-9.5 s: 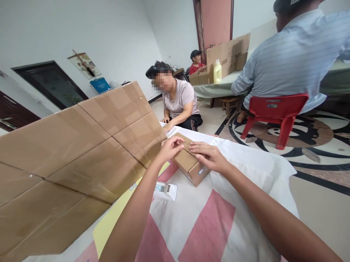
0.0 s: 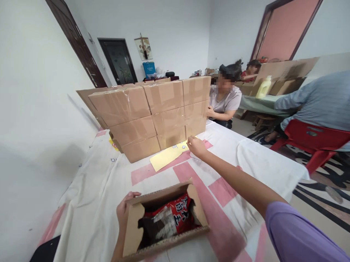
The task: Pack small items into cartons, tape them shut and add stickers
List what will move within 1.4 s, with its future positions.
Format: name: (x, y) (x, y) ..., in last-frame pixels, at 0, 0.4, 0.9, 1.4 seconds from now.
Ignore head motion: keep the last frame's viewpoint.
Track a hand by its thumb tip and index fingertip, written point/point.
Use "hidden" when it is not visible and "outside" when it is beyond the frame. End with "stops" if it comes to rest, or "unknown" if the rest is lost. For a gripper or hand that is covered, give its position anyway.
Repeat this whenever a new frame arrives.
small brown carton with red snack packet: (164, 221) (173, 230) (171, 231) (173, 241)
left hand: (133, 191)/(139, 196) (141, 224)/(136, 203) (135, 222)/(138, 212) (134, 231)/(139, 228)
right hand: (191, 143)/(190, 144) (198, 203)/(191, 180) (193, 202)/(185, 177) (204, 201)/(191, 181)

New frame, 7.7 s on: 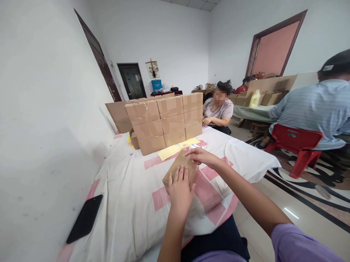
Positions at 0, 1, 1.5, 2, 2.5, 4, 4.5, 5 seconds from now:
small brown carton with red snack packet: (182, 170) (180, 173) (179, 174) (180, 172) (181, 171) (173, 172) (175, 167) (176, 174)
strip of clear tape: (185, 159) (181, 165) hidden hidden hidden hidden hidden (171, 155)
left hand: (191, 182)/(188, 168) (192, 181)/(187, 167) (192, 183)/(187, 168) (193, 182)/(188, 170) (192, 182)/(190, 170) (143, 178)/(144, 172) (166, 166)/(169, 159) (171, 165)/(172, 159)
right hand: (190, 160)/(185, 158) (186, 166)/(179, 149) (185, 167)/(180, 161) (189, 168)/(187, 159) (191, 168)/(183, 168) (185, 146)/(183, 147) (185, 151)/(181, 145) (181, 160)/(177, 152)

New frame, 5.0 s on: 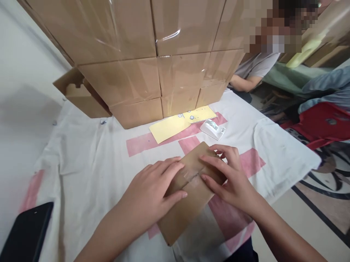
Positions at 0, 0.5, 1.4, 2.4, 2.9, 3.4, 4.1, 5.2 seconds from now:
small brown carton with red snack packet: (189, 189) (195, 187) (195, 185) (197, 181) (195, 178) stops
left hand: (184, 188)/(186, 170) (181, 184)/(189, 175) (188, 191)/(194, 178) (193, 197)/(196, 180) stops
right hand: (206, 173)/(200, 158) (205, 173)/(195, 153) (205, 174)/(196, 153) (198, 116)/(197, 115) (193, 117)/(193, 119) (192, 115)/(192, 116) (196, 115)/(194, 114) (190, 113)/(192, 115)

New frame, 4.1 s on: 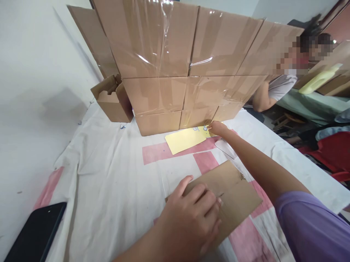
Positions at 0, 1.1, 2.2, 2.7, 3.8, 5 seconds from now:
small brown carton with red snack packet: (220, 199) (221, 201) (223, 209) (232, 200) (232, 200) (238, 197)
yellow sticker backing sheet: (190, 138) (193, 138) (191, 138) (199, 139) (214, 139) (214, 139)
small blue-edged white sticker: hidden hidden hidden (208, 128) (234, 115) (267, 187)
left hand: (220, 220)/(221, 204) (221, 222)/(222, 204) (233, 186)/(230, 188) (210, 128)/(207, 126) (222, 141)/(219, 142) (223, 197)/(226, 186)
right hand: (210, 131)/(208, 130) (205, 129)/(206, 130) (209, 129)/(208, 129) (209, 130)/(207, 130) (238, 115)/(232, 117) (248, 189)/(265, 187)

